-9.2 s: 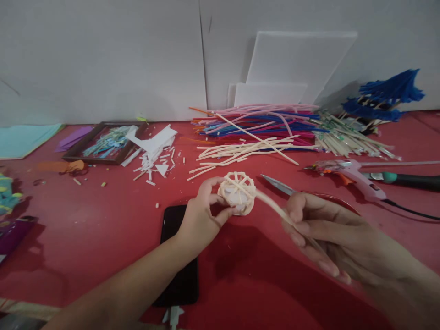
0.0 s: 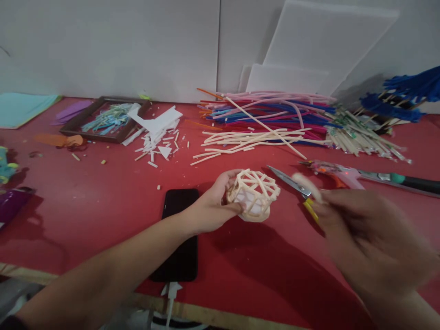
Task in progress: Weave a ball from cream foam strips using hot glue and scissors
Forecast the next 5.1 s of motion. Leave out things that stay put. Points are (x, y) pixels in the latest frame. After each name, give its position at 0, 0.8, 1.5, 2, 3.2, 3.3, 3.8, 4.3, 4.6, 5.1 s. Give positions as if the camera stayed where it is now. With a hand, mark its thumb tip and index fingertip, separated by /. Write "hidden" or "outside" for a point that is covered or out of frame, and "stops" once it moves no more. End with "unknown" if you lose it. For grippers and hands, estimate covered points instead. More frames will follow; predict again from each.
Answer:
long cream foam strip: (307, 185) (284, 215) (271, 214) (270, 212) (269, 208) (269, 208) (270, 208) (278, 208) (282, 206) (283, 209)
left hand: (250, 210)/(246, 174) (240, 219)/(242, 171) (263, 219)/(252, 203) (259, 212)/(253, 203) (256, 206)/(252, 203) (254, 204)/(253, 204) (247, 204)/(255, 205) (246, 198)/(248, 204) (249, 200)/(249, 206) (250, 201)/(252, 209)
right hand: (308, 209)/(302, 205) (297, 216)/(288, 221) (278, 214)/(272, 216) (277, 210)/(271, 212) (274, 206)/(271, 210) (272, 207)/(271, 210) (274, 207)/(270, 209) (283, 207)/(279, 210) (292, 203)/(287, 207) (288, 206)/(286, 212)

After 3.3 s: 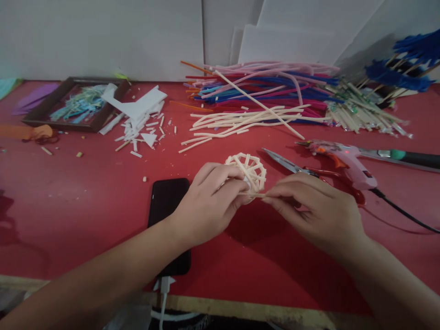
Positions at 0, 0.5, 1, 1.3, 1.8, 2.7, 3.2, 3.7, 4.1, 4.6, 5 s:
woven cream strip ball: (246, 177) (245, 175) (245, 176) (248, 177) (249, 179) (255, 187) stops
long cream foam strip: (263, 195) (264, 195) (272, 194) (277, 191) (278, 196) (280, 196) (285, 196) stops
left hand: (247, 192)/(246, 192) (239, 193)/(248, 193) (238, 186)/(241, 193) (242, 188)/(242, 194) (242, 189)/(245, 197) (246, 196)/(249, 204) (248, 200)/(252, 204) (243, 193)/(251, 190) (239, 193)/(236, 182) (238, 193)/(243, 194) (238, 193)/(243, 189)
right hand: (266, 193)/(266, 197) (268, 193)/(264, 197) (278, 193)/(274, 196) (288, 188)/(281, 192) (283, 192)/(281, 198) (281, 195)/(269, 195) (275, 199)/(263, 194) (275, 197)/(264, 195) stops

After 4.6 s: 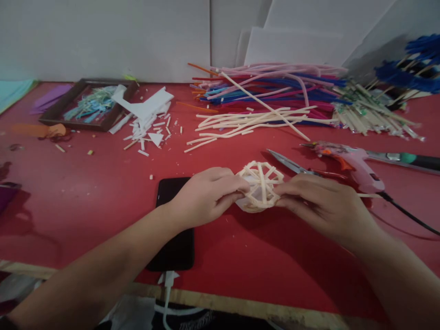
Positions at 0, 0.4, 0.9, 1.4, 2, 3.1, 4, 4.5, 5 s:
woven cream strip ball: (259, 187) (258, 187) (259, 188) (259, 189) (260, 189) (259, 188) (263, 188) (266, 178) (261, 186)
left hand: (242, 192)/(247, 193) (242, 193)/(247, 189) (240, 193)/(246, 189) (241, 194)/(243, 190) (241, 197)/(242, 198) (251, 204)/(250, 191) (242, 189)/(251, 187) (239, 188)/(238, 176) (252, 206)/(250, 197)

